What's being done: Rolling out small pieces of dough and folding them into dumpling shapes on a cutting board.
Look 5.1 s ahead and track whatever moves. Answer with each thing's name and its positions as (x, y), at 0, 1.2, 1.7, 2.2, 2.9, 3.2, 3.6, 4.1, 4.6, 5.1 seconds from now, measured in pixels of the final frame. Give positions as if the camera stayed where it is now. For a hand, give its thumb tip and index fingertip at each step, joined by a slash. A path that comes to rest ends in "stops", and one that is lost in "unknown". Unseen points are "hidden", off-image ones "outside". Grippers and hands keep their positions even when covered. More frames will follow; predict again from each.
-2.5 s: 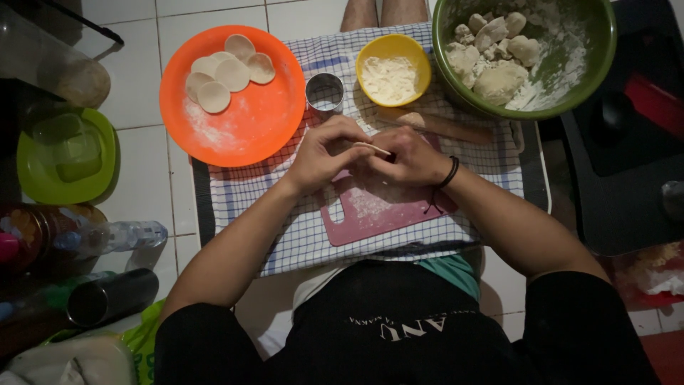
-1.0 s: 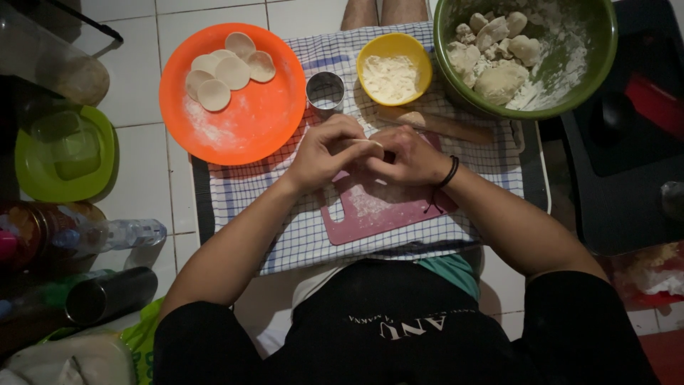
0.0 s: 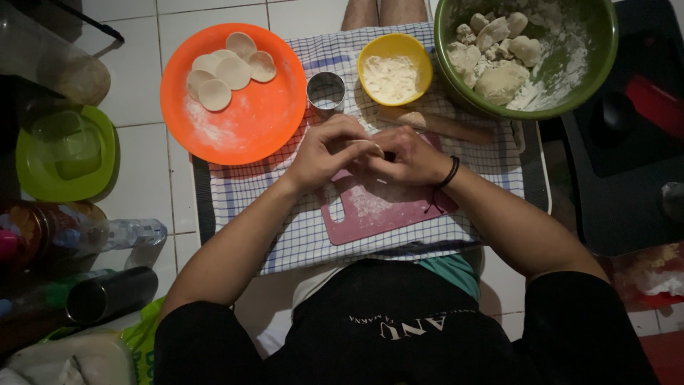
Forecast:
flattened dough piece: (368, 147) (366, 147) (362, 155) (363, 156) (363, 157) (364, 143) (361, 146) (358, 136) stops
left hand: (370, 149)/(372, 143) (364, 140)/(365, 143) (362, 134)/(362, 139) (366, 136)/(368, 135) (363, 139)/(368, 142) (375, 158)/(374, 120) (378, 157)/(376, 117) (363, 136)/(360, 112) stops
right hand: (362, 161)/(384, 169) (360, 155)/(378, 167) (359, 156)/(381, 167) (362, 147)/(388, 161) (366, 144)/(392, 160) (369, 138)/(391, 157) (367, 140)/(376, 152) (363, 146)/(376, 156) (363, 148)/(378, 161) (362, 152)/(381, 161)

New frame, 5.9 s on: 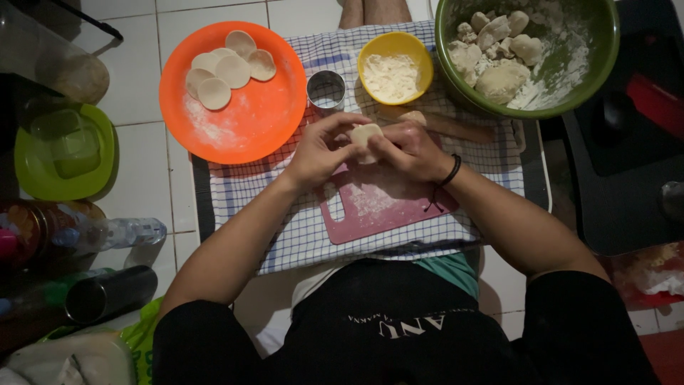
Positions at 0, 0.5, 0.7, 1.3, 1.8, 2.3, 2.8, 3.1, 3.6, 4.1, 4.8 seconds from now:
flattened dough piece: (366, 140) (367, 158) (366, 155) (366, 150) (368, 149) (366, 148) (368, 136) (364, 147) (364, 136) (370, 146) (370, 152)
left hand: (372, 151)/(370, 116) (368, 149)/(364, 152) (359, 133)/(362, 142) (369, 148)/(367, 144) (366, 148)/(361, 147) (368, 147)/(361, 148) (370, 147)/(366, 141) (362, 134)/(361, 144) (362, 137)/(361, 145) (362, 138)/(365, 148) (367, 138)/(371, 141)
right hand: (372, 139)/(390, 160) (366, 151)/(387, 166) (367, 146)/(390, 165) (360, 162)/(382, 167) (363, 163)/(379, 168) (359, 166)/(376, 169) (366, 160)/(373, 164) (373, 145)/(382, 163) (373, 137)/(382, 160) (374, 128)/(396, 151) (368, 139)/(391, 158)

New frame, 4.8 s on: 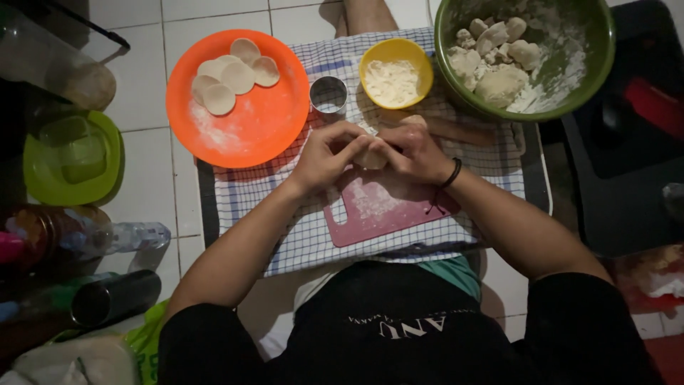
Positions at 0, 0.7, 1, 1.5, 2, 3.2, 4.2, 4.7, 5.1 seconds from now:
flattened dough piece: (371, 154) (370, 150) (371, 152) (372, 140) (382, 166) (331, 181) (324, 169) (365, 177) (364, 187)
pink cutting board: (388, 195) (388, 195) (388, 195) (388, 195) (388, 195) (379, 183) stops
left hand: (368, 140)/(372, 142) (366, 139)/(369, 130) (367, 153)/(363, 146) (375, 137)/(371, 135) (381, 171)/(378, 173) (332, 187)/(329, 180) (326, 174)/(322, 166) (368, 173)/(354, 180) (333, 173)/(308, 144)
right hand: (369, 141)/(392, 159) (372, 139)/(387, 160) (369, 140)/(391, 156) (373, 155)/(383, 158) (392, 177)/(394, 175) (394, 226)/(363, 169) (379, 230)/(351, 163) (390, 212)/(397, 162) (402, 203)/(408, 163)

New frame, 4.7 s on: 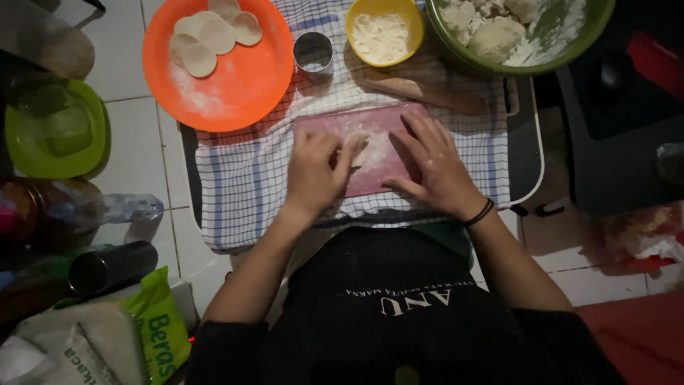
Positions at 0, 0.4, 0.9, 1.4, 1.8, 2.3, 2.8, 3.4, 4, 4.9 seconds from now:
flattened dough piece: (355, 149) (362, 181) stops
pink cutting board: (361, 152) (365, 156) (377, 171) stops
large green dough bowl: (519, 13) (519, 13) (519, 13) (534, 32) (532, 29) (531, 31) (522, 41) (527, 35) (524, 54) (524, 54)
round metal cutter: (313, 53) (313, 53) (313, 53) (313, 53) (313, 53) (313, 53) (313, 53) (313, 53) (316, 61) (333, 103)
left hand: (358, 145)/(344, 152) (321, 145)/(293, 114) (315, 135)/(289, 111) (273, 133)/(270, 112) (274, 118)/(273, 101) (269, 121)/(271, 97) (257, 115)/(264, 94) (258, 134)/(267, 109) (265, 132)/(266, 107) (263, 130)/(263, 105)
right hand: (384, 185)/(390, 131) (397, 175)/(402, 132) (412, 140)/(421, 111) (513, 102)/(525, 71) (514, 65)/(513, 60) (512, 64)/(517, 60) (512, 77)/(508, 79) (512, 76)/(514, 67) (319, 86)/(312, 78) (375, 54)/(375, 57)

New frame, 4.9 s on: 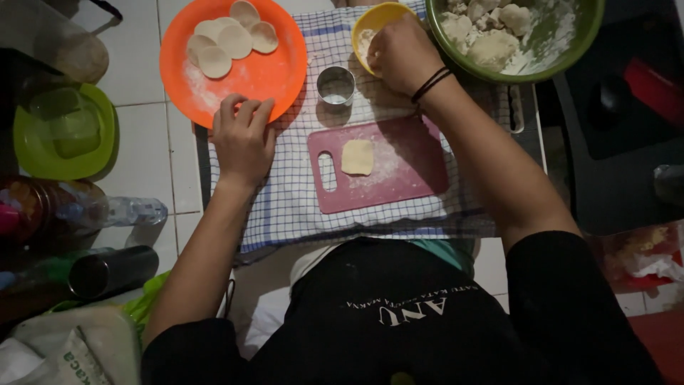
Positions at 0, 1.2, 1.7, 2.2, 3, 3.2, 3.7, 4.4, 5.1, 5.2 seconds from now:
flattened dough piece: (357, 157) (357, 157) (357, 157) (357, 157) (357, 157) (357, 157) (371, 160) (374, 163) (378, 168) (378, 168)
pink cutting board: (377, 164) (377, 164) (377, 164) (377, 164) (382, 171) stops
left hand: (268, 126)/(269, 101) (378, 179)/(381, 145) (381, 179)/(384, 153) (384, 173)/(384, 152) (376, 178)/(378, 147) (378, 180)/(379, 146) (371, 191)/(374, 141) (371, 193)/(375, 145) (382, 180)/(384, 153) (382, 179)/(381, 149)
right hand: (378, 62)/(377, 64) (387, 64)/(388, 64) (388, 65)/(390, 67) (377, 60)/(385, 63) (389, 157)/(390, 157) (392, 152)/(391, 156) (375, 221)/(373, 166) (384, 192)/(374, 171) (393, 85)/(396, 82) (391, 76)/(398, 75)

